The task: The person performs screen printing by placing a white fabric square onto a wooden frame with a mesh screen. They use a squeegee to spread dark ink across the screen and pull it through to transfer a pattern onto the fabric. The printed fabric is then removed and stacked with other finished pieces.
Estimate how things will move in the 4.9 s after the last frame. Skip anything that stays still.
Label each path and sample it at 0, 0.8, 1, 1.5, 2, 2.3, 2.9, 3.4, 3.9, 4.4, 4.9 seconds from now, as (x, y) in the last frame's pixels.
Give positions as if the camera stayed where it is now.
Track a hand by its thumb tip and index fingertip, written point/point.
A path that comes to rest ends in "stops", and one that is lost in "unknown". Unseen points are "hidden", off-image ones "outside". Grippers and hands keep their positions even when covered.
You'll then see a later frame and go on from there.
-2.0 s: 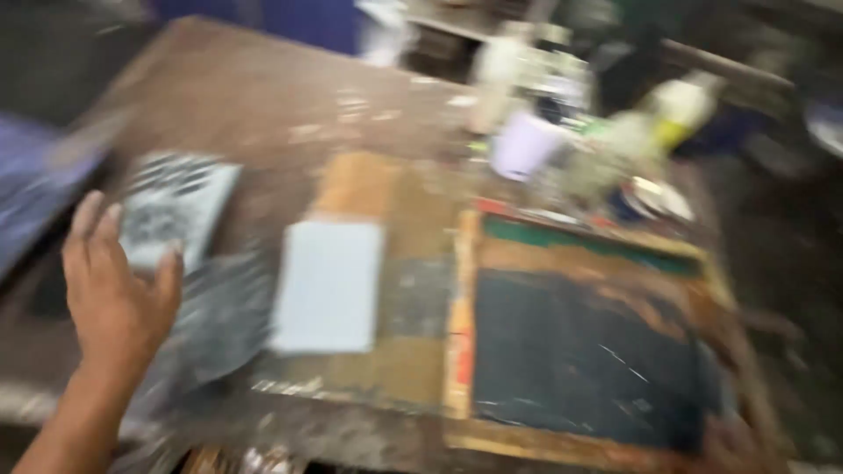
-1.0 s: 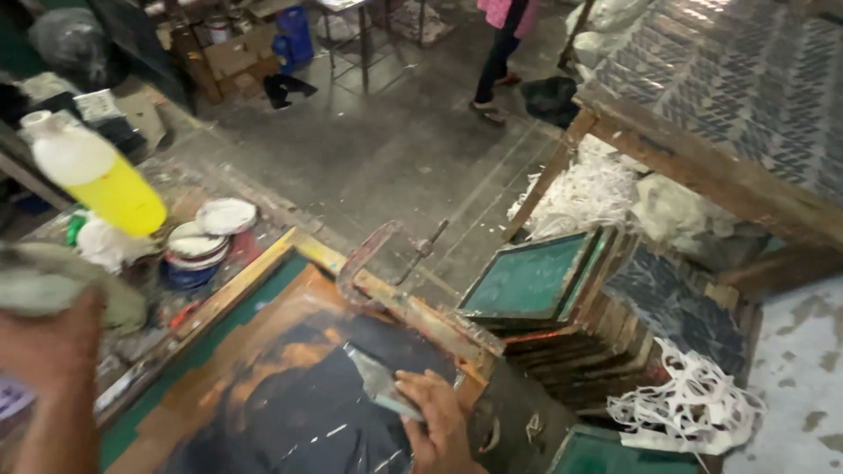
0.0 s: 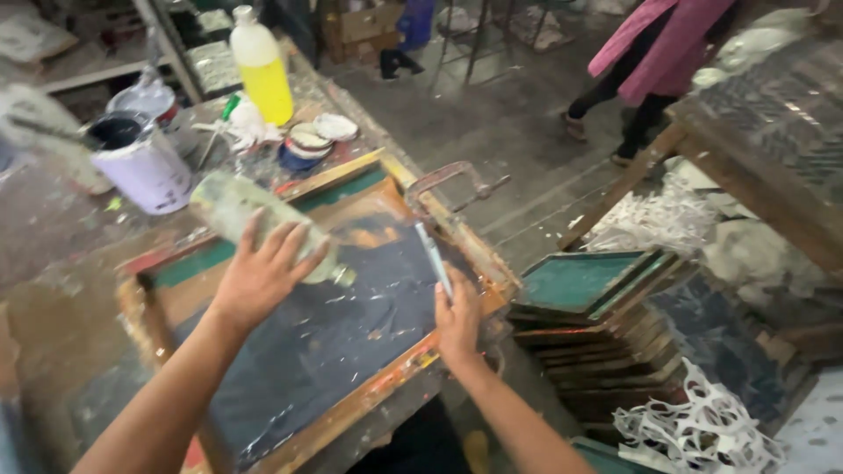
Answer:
small squeegee with metal grip: (435, 261) (434, 263) (432, 266) (436, 260) (395, 240) (428, 254) (402, 280) (385, 302) (361, 295) (327, 296) (379, 355)
paint-stained greenish plastic bottle: (263, 226) (225, 136) (226, 139) (229, 150) stops
left hand: (293, 267)/(326, 237) (241, 150)/(217, 140) (238, 146)/(216, 141) (288, 198)/(222, 166) (238, 449)/(189, 440) (221, 442)/(171, 439) (158, 418)/(170, 396) (172, 418)/(179, 396) (179, 417)/(187, 398) (180, 421)/(184, 402) (181, 423)/(181, 402)
right hand: (442, 284)/(448, 265) (444, 289)/(447, 269) (442, 293)/(446, 272) (446, 286)/(446, 263) (422, 249)/(402, 236) (440, 280)/(438, 265) (397, 297)/(410, 291) (376, 314)/(390, 306) (352, 305)/(372, 301) (352, 288)/(329, 288) (415, 365)/(380, 345)

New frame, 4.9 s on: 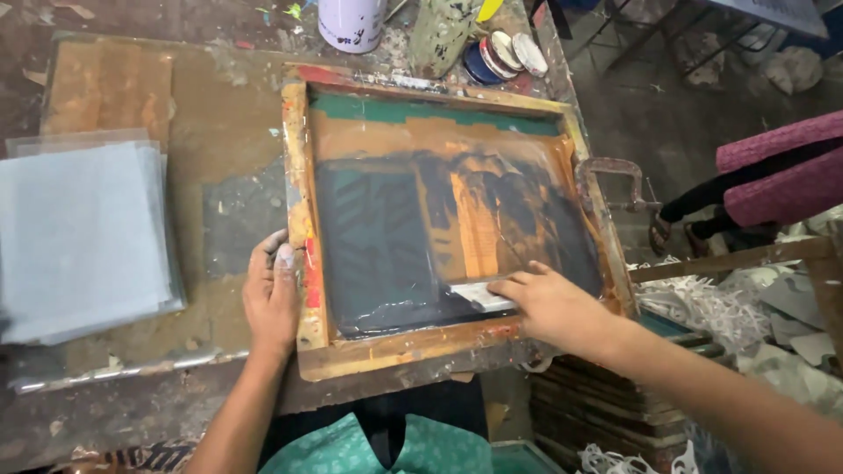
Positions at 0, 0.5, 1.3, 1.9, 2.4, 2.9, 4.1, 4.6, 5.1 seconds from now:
small squeegee with metal grip: (485, 295) (422, 305) (557, 249) (522, 205) (506, 213) (495, 240) (473, 228) (504, 236) (499, 245)
right hand: (517, 323)/(489, 286) (451, 310)/(424, 299) (582, 268)/(558, 244) (513, 206)/(516, 213) (497, 220)/(504, 213) (488, 247)/(496, 250) (504, 248)/(494, 226) (517, 259)/(512, 240) (516, 272)/(525, 252)

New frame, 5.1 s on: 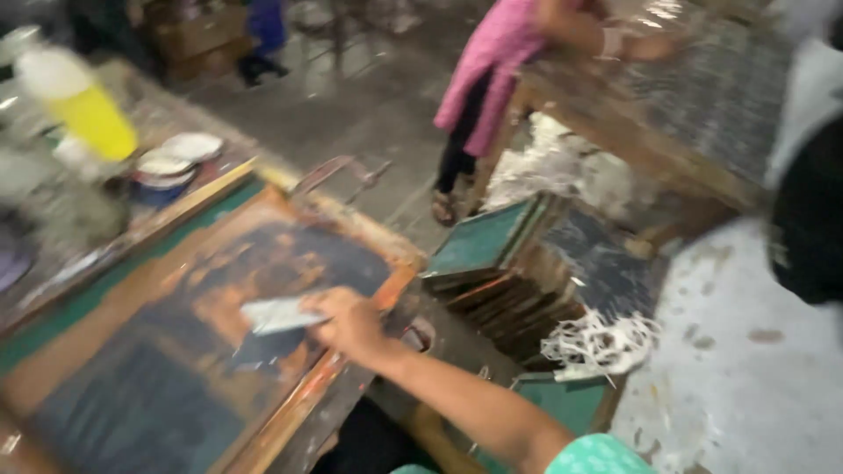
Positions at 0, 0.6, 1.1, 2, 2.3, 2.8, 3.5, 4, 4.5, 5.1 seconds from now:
small squeegee with metal grip: (286, 315) (292, 276) (306, 312) (288, 308) (289, 298) (293, 317) (271, 274) (279, 297) (291, 316) (269, 284)
right hand: (321, 320)/(312, 301) (315, 276)/(296, 265) (338, 306)/(317, 296) (316, 294)/(303, 289) (317, 288)/(312, 282) (318, 302)/(305, 296) (302, 272)/(293, 267) (306, 289)/(301, 282) (315, 303)/(308, 293) (303, 281)/(293, 276)

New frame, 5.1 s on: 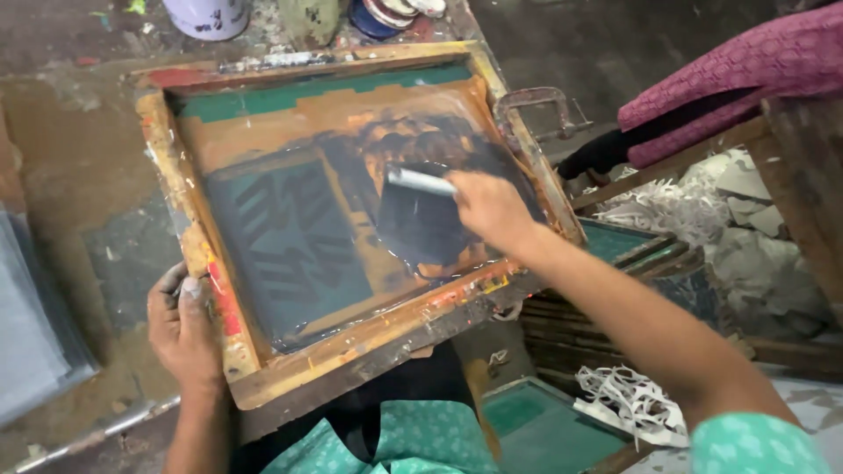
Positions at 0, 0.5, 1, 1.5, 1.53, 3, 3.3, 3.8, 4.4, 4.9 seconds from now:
small squeegee with metal grip: (425, 183) (426, 180) (430, 181) (431, 177) (430, 182) (443, 153) (434, 180) (425, 232) (429, 179) (425, 176)
right hand: (457, 199)/(450, 188) (456, 195)/(448, 181) (461, 194)/(450, 179) (458, 194)/(451, 182) (460, 199)/(451, 186) (472, 164)/(459, 148) (463, 199)/(449, 176) (458, 234)/(441, 219) (465, 199)/(448, 181) (461, 191)/(443, 174)

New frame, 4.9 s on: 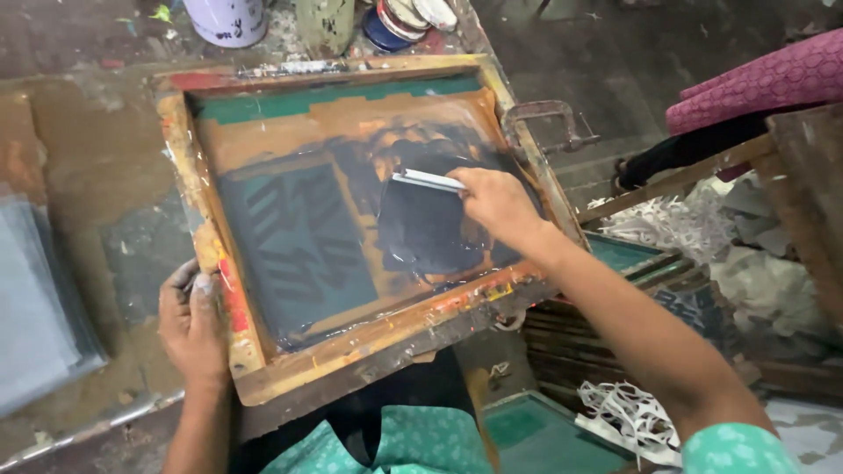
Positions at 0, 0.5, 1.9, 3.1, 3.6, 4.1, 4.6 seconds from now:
small squeegee with metal grip: (432, 182) (441, 191) (461, 188) (435, 239) (438, 194) (436, 184) (429, 179)
right hand: (467, 198)/(450, 181) (474, 208)/(461, 192) (488, 209)/(477, 191) (479, 235)/(445, 223) (471, 205)/(456, 190) (471, 199)/(458, 182) (465, 192)/(454, 177)

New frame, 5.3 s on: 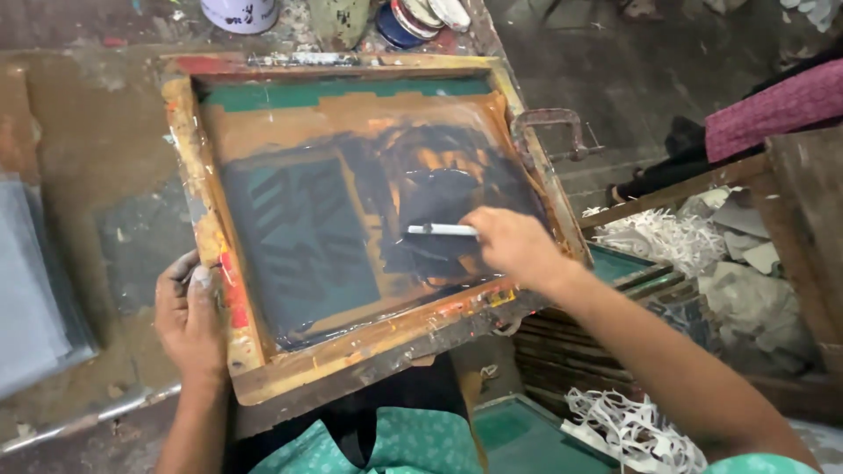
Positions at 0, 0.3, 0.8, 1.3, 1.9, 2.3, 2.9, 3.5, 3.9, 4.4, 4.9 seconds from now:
small squeegee with metal grip: (445, 232) (443, 179) (443, 196) (438, 212) (437, 249) (444, 244) (445, 261) (437, 254) (442, 156) (469, 167) (445, 186)
right hand: (488, 236)/(470, 217) (479, 198)/(471, 185) (476, 212)/(469, 197) (477, 228)/(463, 209) (472, 258)/(461, 233) (478, 253)/(467, 239) (486, 265)/(469, 247) (479, 267)/(458, 248) (473, 169)/(462, 149) (463, 166)/(462, 172) (437, 190)/(442, 196)

